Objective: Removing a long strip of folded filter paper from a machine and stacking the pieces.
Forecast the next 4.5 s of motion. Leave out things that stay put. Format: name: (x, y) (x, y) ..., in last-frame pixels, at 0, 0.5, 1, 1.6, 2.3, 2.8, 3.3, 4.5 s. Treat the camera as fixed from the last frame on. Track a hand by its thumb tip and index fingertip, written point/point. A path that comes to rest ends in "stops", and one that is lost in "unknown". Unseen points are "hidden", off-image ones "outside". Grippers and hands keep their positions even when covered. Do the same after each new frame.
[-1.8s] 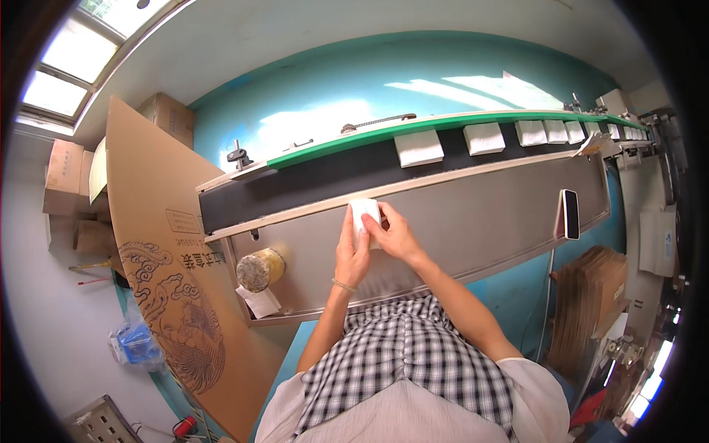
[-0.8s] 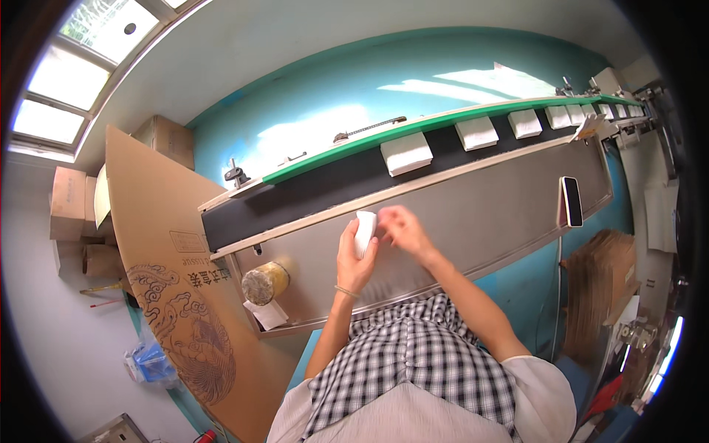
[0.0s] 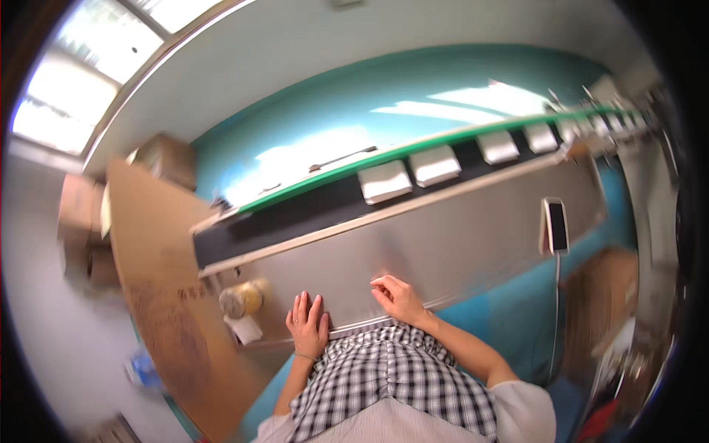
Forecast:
left hand: (327, 315)/(320, 297) (319, 309)/(310, 297) (345, 303)/(334, 295) (325, 438)/(314, 436) outside outside outside outside
right hand: (375, 290)/(375, 285) (371, 290)/(370, 288) (367, 254)/(368, 253) (319, 312)/(311, 308) outside (267, 442)/(258, 440) (268, 442)/(259, 441) outside

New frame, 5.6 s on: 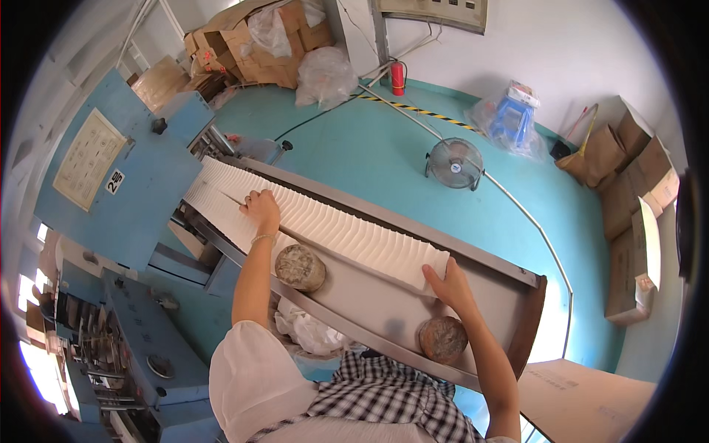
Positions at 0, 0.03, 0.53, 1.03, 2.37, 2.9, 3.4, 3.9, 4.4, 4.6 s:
long row of folded white paper: (354, 238) (355, 238) (410, 257) (441, 269) (425, 279) (429, 282) (434, 279) (425, 284) (435, 249) (437, 250)
brown cylindrical weight: (442, 339) (442, 339) (442, 339) (442, 339) (331, 219) (289, 206) (283, 206) stops
left hand: (269, 194)/(267, 196) (270, 194)/(268, 197) (338, 203)/(320, 195) (384, 234)/(354, 221) (396, 238)/(377, 219) (398, 237)/(379, 221) (379, 237)/(358, 210) (384, 296)/(370, 239) (395, 250)/(382, 202) (401, 253)/(391, 210)
right hand: (426, 267)/(439, 265) (426, 266)/(440, 264) (495, 282)/(497, 274) (509, 298)/(540, 286) (338, 228)/(316, 202) (309, 205)/(296, 183) (538, 270)/(562, 259) (481, 317)/(512, 267) (470, 288)/(503, 252) (465, 291)/(494, 260)

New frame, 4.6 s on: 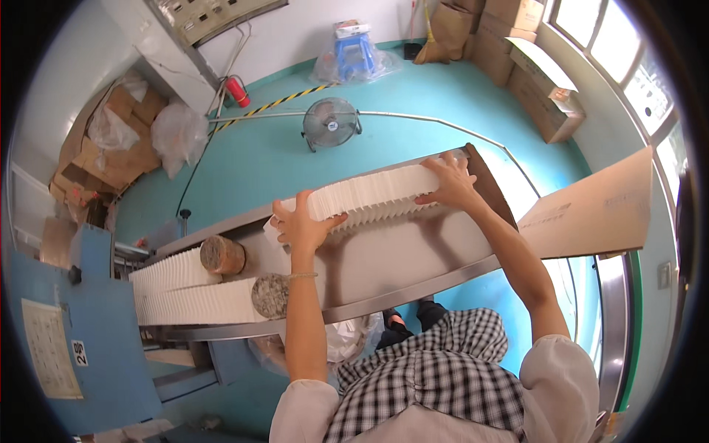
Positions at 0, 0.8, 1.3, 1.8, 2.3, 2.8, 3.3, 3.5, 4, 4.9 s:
long row of folded white paper: (371, 194) (662, 273) (635, 343) (612, 325) (613, 325) (623, 311) (626, 308) stops
left hand: (345, 219)/(310, 191) (601, 256)/(642, 199) (629, 322)/(645, 298) (615, 280)/(613, 254) (612, 292)/(616, 262) (622, 344)/(634, 335) (621, 354)/(625, 346) (620, 355)/(625, 349) (620, 353)/(623, 345) (620, 350)/(625, 343)

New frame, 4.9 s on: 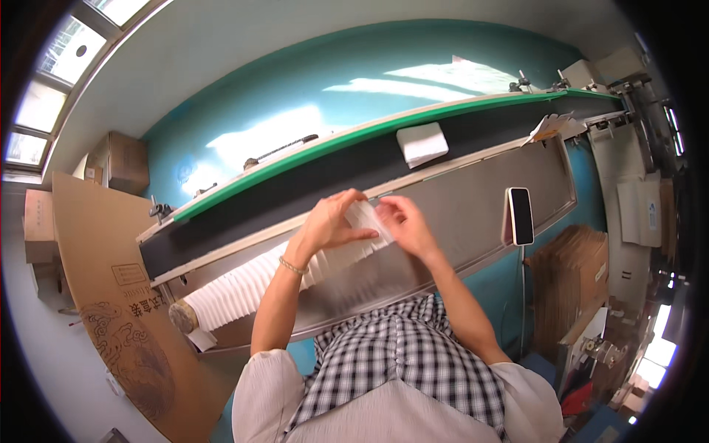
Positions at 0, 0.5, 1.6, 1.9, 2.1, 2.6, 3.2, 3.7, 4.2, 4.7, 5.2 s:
long row of folded white paper: (275, 271) (269, 275) (265, 278) (265, 278) (262, 277) (260, 282) (254, 286) (251, 285) (246, 287) (247, 286) (241, 288)
small folded paper stack: hidden (368, 219) (445, 150) (445, 150) (445, 150) (445, 150) (445, 150) (445, 150) hidden hidden hidden
small folded paper stack: hidden hidden (384, 168) (411, 152) (411, 152) (411, 152) (411, 152) (411, 152) (411, 152) hidden hidden
small folded paper stack: hidden hidden hidden (342, 240) (357, 222) (456, 166) stops
small folded paper stack: hidden hidden hidden hidden hidden (320, 247) (416, 190) stops
small folded paper stack: hidden hidden hidden hidden hidden hidden (304, 257) (416, 169) stops
small folded paper stack: hidden hidden hidden hidden hidden hidden hidden (281, 283) (323, 208) stops
small folded paper stack: hidden hidden hidden hidden hidden hidden hidden hidden hidden (255, 309) (249, 237)
left hand: (374, 236)/(365, 196) (367, 243)/(359, 197) (359, 246)/(350, 205) (356, 252)/(346, 204) (355, 251)/(344, 209) (349, 254)/(335, 212) (340, 258)/(326, 217) (335, 264)/(320, 218) (333, 262)/(316, 221) (327, 266)/(315, 222) (319, 269)/(303, 224)
right hand: (383, 203)/(387, 196) (375, 210)/(374, 210) (386, 188)/(383, 189) (360, 218)/(360, 219) (377, 207)/(375, 209) (363, 220)/(361, 224) (356, 231)/(356, 230) (342, 228)/(342, 226) (346, 199)/(349, 204) (335, 236)/(332, 234) (315, 238)/(322, 231)

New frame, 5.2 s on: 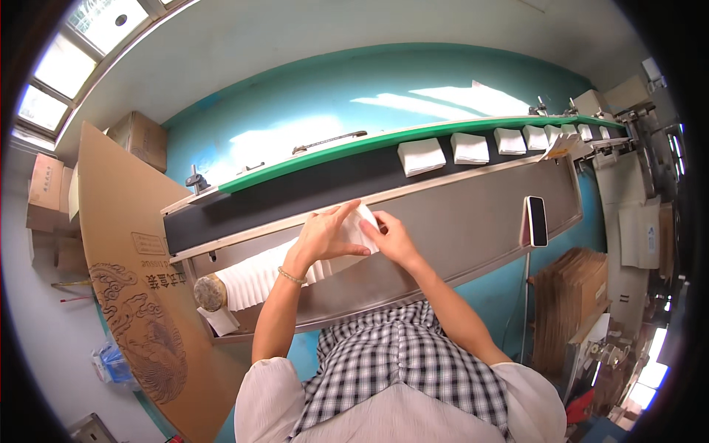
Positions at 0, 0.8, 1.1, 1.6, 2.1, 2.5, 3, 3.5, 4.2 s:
long row of folded white paper: (282, 266) (274, 271) (272, 272) (272, 269) (267, 272) (265, 272) (264, 268) (262, 268) (258, 271)
small folded paper stack: (364, 223) (414, 146) (414, 146) (414, 146) (414, 146) (414, 146) (414, 146) (414, 146) hidden
small folded paper stack: hidden (322, 232) (373, 162) stops
small folded paper stack: hidden hidden hidden (351, 180) (366, 159) stops
small folded paper stack: hidden hidden hidden hidden (307, 229) (346, 158) stops
small folded paper stack: hidden hidden hidden hidden hidden (337, 236) (349, 218) (489, 143) (489, 143)
small folded paper stack: hidden hidden hidden hidden hidden hidden hidden (333, 237) (461, 148)
left hand: (367, 251)/(355, 207) (357, 255)/(346, 213) (355, 255)/(344, 214) (349, 258)/(338, 216) (339, 259)/(330, 220) (334, 264)/(326, 216) (334, 259)/(322, 220) (325, 265)/(314, 223) (318, 266)/(306, 229)
right hand: (363, 223)/(366, 219) (371, 224)/(368, 226) (367, 207)/(364, 211) (371, 197)/(367, 199) (357, 225)/(357, 226) (344, 233)/(345, 232) (359, 220)/(359, 218) (341, 236)/(341, 233) (338, 232)/(339, 230)

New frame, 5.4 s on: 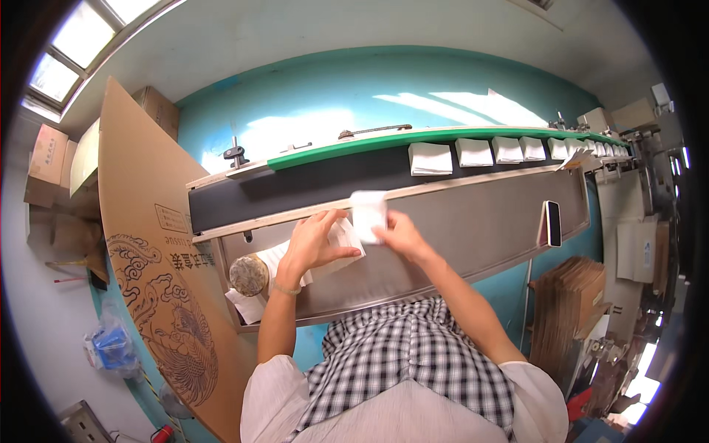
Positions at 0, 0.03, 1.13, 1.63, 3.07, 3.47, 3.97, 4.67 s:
long row of folded white paper: (301, 250) (303, 249) (301, 254) (299, 253) (289, 261) (293, 261) (299, 264) (331, 248)
small folded paper stack: (369, 215) (379, 200) (529, 152) (529, 152) (529, 152) (529, 152) (529, 152) hidden
small folded paper stack: hidden hidden hidden (336, 236) (435, 159) stops
small folded paper stack: hidden hidden hidden hidden (323, 240) (356, 185) (395, 160) (395, 160)
small folded paper stack: hidden hidden hidden hidden hidden hidden (333, 252) (394, 160)
left hand: (356, 254)/(343, 216) (357, 254)/(343, 216) (349, 257)/(335, 217) (346, 261)/(331, 216) (333, 264)/(319, 223) (329, 265)/(314, 226) (292, 292)/(274, 288) (345, 256)/(298, 231)
right hand: (372, 225)/(369, 221) (374, 214)/(371, 211) (367, 203)/(364, 203) (349, 235)/(348, 240) (327, 234)/(333, 226) (347, 211)/(345, 210) (327, 248)/(327, 245) (369, 211)/(369, 210)

